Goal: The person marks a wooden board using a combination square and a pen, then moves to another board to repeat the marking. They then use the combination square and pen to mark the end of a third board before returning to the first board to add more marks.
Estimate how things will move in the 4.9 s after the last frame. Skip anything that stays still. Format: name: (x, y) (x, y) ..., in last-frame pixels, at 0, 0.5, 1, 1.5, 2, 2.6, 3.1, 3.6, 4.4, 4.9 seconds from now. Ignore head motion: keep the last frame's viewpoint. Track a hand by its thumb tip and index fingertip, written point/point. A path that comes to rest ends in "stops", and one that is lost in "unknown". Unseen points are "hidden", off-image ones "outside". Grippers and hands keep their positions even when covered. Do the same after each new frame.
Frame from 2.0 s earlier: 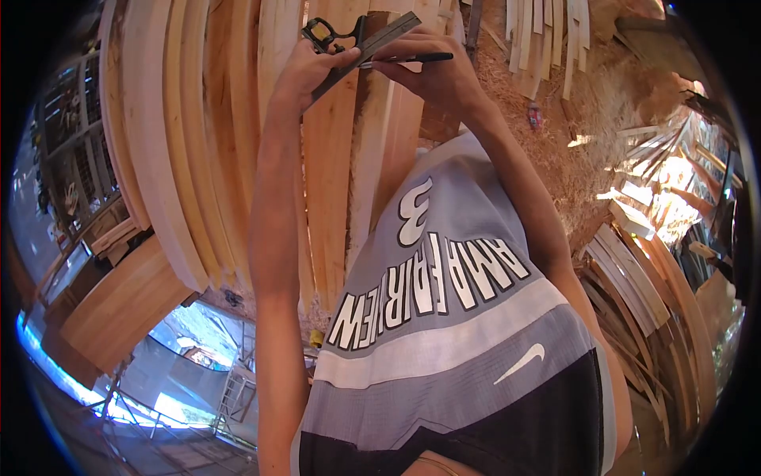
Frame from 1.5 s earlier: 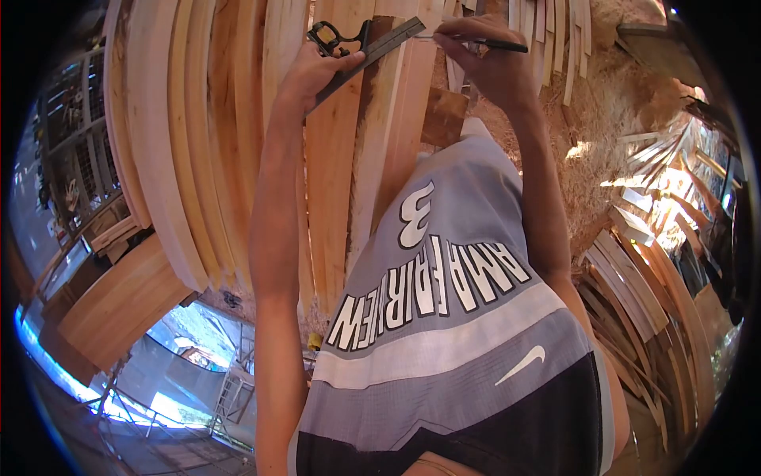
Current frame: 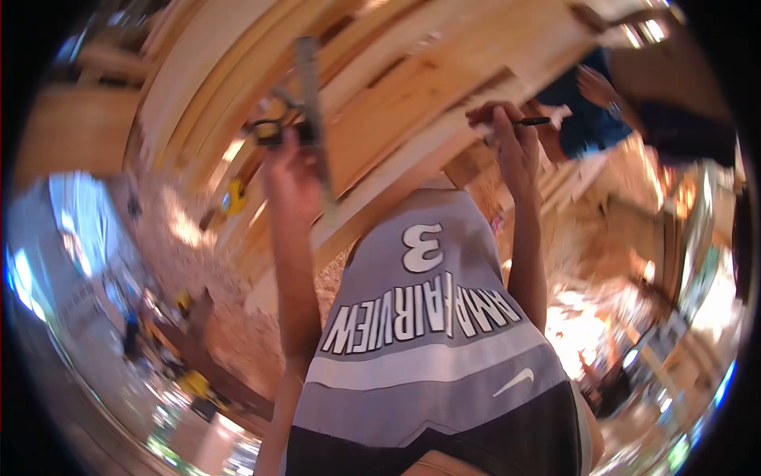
metal combination square with black head: (303, 125) (315, 223) (258, 232) (244, 281) (230, 289) (255, 284) (254, 277) (257, 274) (257, 272) (254, 279)
ballpoint pen with black cap: (518, 121) (383, 166) (270, 218) (249, 269) (224, 280) (256, 264) (254, 257) (253, 258) (253, 257) (214, 292)
left hand: (281, 133)/(289, 125) (302, 279)/(297, 261) (389, 275)/(395, 272) (277, 288)/(275, 303) (271, 289)/(271, 302) (253, 286)/(267, 311) (256, 277)/(266, 308) (258, 274)/(267, 298) stops
right hand: (503, 106)/(483, 107) (329, 243)/(328, 236) (273, 234)/(276, 227) (250, 271)/(243, 274) (228, 277)/(223, 286) (263, 266)/(253, 270) (263, 259)/(251, 264) (261, 258)/(249, 264) (262, 255)/(249, 264) (204, 296)/(216, 291)

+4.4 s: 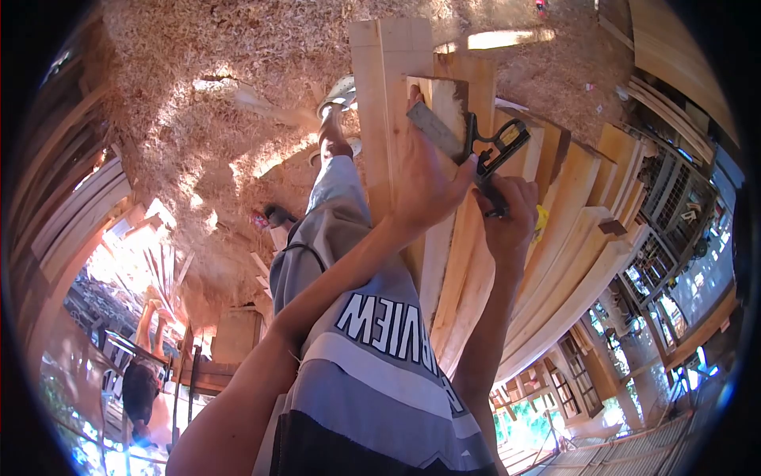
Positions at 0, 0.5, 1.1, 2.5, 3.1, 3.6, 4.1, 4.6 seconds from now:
metal combination square with black head: (471, 155) (475, 161) (459, 150) (468, 164) (472, 166) (476, 163) (474, 174) (559, 354)
ballpoint pen with black cap: (492, 199) (561, 190) (505, 148) (513, 126) (457, 83) (542, 72) (554, 299) (534, 378)
left hand: (468, 162)/(417, 104) (472, 162)/(424, 102) (470, 158)/(425, 99) (472, 160)/(422, 101) (473, 162)/(417, 98) (473, 160)/(425, 101) (470, 156)/(426, 95) (419, 312)/(460, 310)
right hand: (478, 195)/(493, 178) (585, 185)/(555, 153) (475, 127)/(477, 125) (485, 130)/(492, 123) (452, 114)/(464, 108) (474, 69)/(473, 81) (504, 176)/(509, 172) (556, 366)/(555, 353)

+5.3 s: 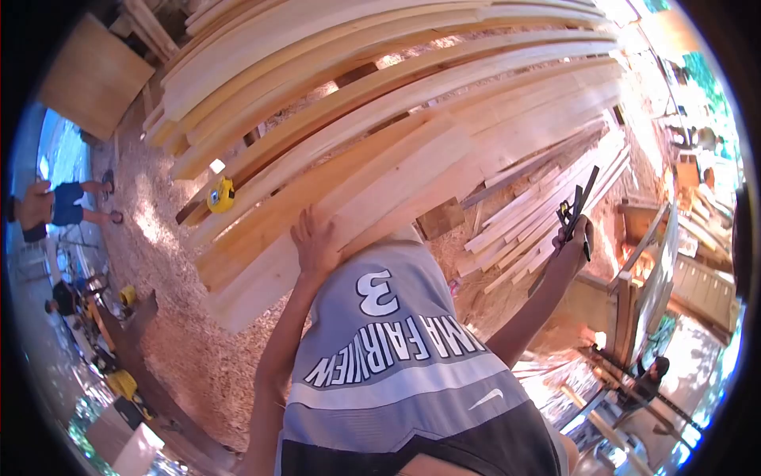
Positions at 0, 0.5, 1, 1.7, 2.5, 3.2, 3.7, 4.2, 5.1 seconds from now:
metal combination square with black head: (573, 217) (499, 198) (394, 182) (416, 170) (424, 170) (425, 172) (405, 166) (408, 155) (409, 166)
ballpoint pen with black cap: (585, 242) (512, 240) (416, 243) (455, 235) (457, 237) (459, 238) (476, 238) (463, 182) (474, 168)
short pale wooden board with bark edge: (347, 211) (370, 204) stops
left hand: (337, 241)/(331, 216) (335, 257)/(323, 219) (383, 189)/(385, 180) (406, 171)/(404, 158) (402, 167)/(398, 156) (402, 166)/(395, 162) (397, 167)/(392, 162) (407, 170)/(404, 165) (401, 168)/(397, 164)
right hand: (583, 215)/(576, 212) (506, 215)/(509, 206) (416, 225)/(421, 217) (449, 214)/(448, 216) (453, 215)/(452, 214) (452, 215)/(454, 213) (474, 218)/(472, 214) (452, 169)/(451, 168) (481, 169)/(473, 172)

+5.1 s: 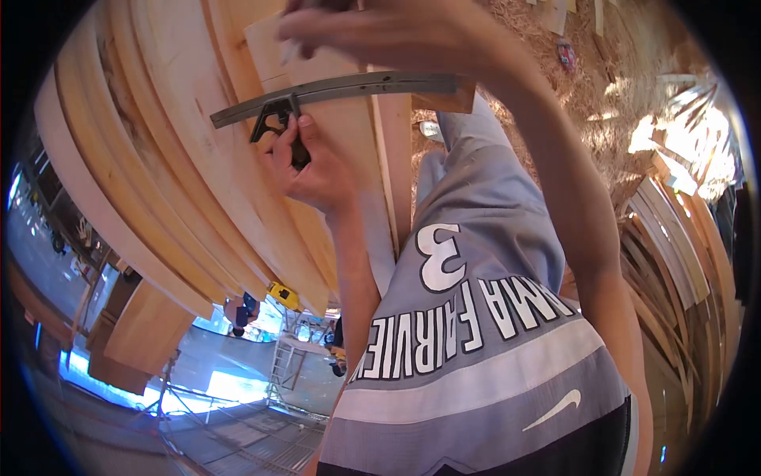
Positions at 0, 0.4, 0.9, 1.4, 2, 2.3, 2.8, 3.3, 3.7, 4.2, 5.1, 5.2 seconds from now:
metal combination square with black head: (309, 98) (306, 101) (299, 101) (304, 116) (317, 303) (352, 313) (391, 310) (382, 298) (387, 295) (388, 293) (394, 302) (394, 302)
ballpoint pen with black cap: (297, 36) (333, 40) (295, 47) (553, 56) (342, 319) (298, 333) (349, 319) (348, 300) (354, 303) (354, 304) (369, 331) (376, 327)
left hand: (305, 118)/(297, 119) (303, 120)/(294, 121) (307, 119)/(298, 119) (302, 138)/(296, 144) (341, 299)/(330, 298) (363, 312)/(357, 318) (387, 311)/(388, 308) (382, 298)/(409, 305) (378, 300)/(398, 307) stops
right hand: (299, 22)/(316, 32) (333, 85)/(353, 84) (290, 68)/(312, 59) (513, 41)/(486, 25) (324, 323)/(340, 301) (318, 339)/(324, 321) (366, 319)/(369, 309) (358, 299)/(360, 293) (365, 300)/(365, 293) (364, 300)/(364, 293) (358, 351)/(367, 339) (374, 335)/(375, 327)

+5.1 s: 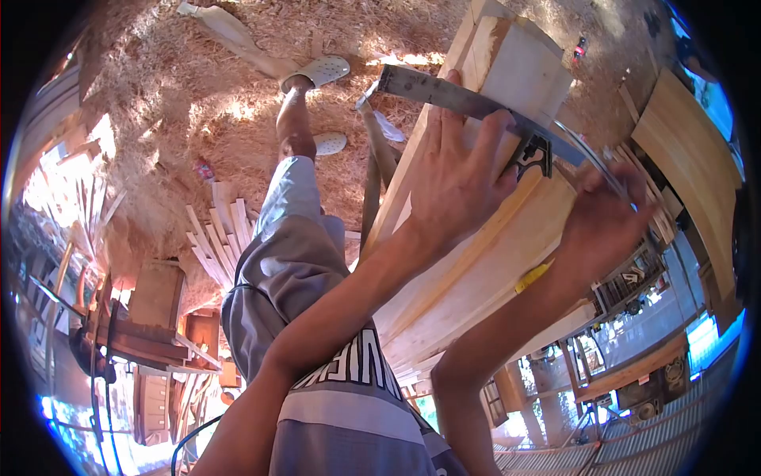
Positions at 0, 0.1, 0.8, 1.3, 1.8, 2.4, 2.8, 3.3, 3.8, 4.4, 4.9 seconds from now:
metal combination square with black head: (497, 115) (498, 114) (494, 110) (493, 112) (491, 113) (495, 113) (488, 111) (493, 114) (498, 114) (515, 126) (519, 129)
ballpoint pen with black cap: (598, 164) (586, 139) (571, 130) (604, 125) (577, 149) (598, 167) (570, 121) (606, 153) (612, 168) (614, 179) (540, 359)
left hand: (508, 173)/(507, 117) (509, 173)/(506, 117) (511, 174)/(508, 118) (509, 172)/(508, 117) (509, 173)/(504, 116) (509, 173)/(508, 117) (509, 173)/(510, 119) (506, 172)/(505, 117) (503, 165)/(509, 117) (507, 168)/(509, 120) (504, 167)/(527, 119)
right hand: (654, 203)/(623, 170) (612, 144)/(592, 131) (572, 116)/(567, 110) (619, 125)/(601, 106) (571, 128)/(564, 119) (589, 147)/(584, 139) (555, 100)/(545, 93) (597, 136)/(589, 128) (599, 144)/(593, 136) (606, 160)/(600, 152) (552, 362)/(540, 331)

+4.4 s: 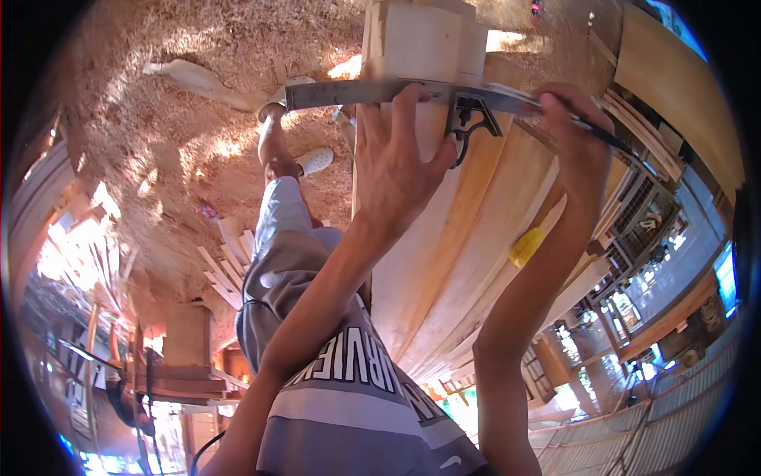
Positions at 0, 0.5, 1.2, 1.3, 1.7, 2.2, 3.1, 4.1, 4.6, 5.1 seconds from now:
metal combination square with black head: (434, 95) (443, 96) (480, 87) (515, 84) (488, 364) (367, 360) (382, 376) (389, 395) (397, 418) (394, 411)
ballpoint pen with black cap: (561, 114) (529, 326) (469, 360) (472, 358) (465, 388) (341, 379) (353, 397) (346, 424) (346, 437) (343, 435)
left hand: (444, 138)/(422, 92) (446, 138)/(446, 85) (479, 110)/(519, 44) (492, 119)/(547, 62) (460, 358)/(513, 328) (420, 344)/(430, 338) (358, 380)/(360, 372) (374, 401)/(372, 398) (393, 427)/(432, 411) (393, 408)/(433, 404)
right hand: (545, 97)/(538, 91) (542, 327)/(520, 296) (489, 357)/(481, 337) (491, 358)/(485, 336) (477, 387)/(479, 377) (355, 373)/(345, 371) (363, 395)/(361, 390) (356, 417)/(347, 422) (357, 428)/(348, 435) (354, 426)/(344, 434)

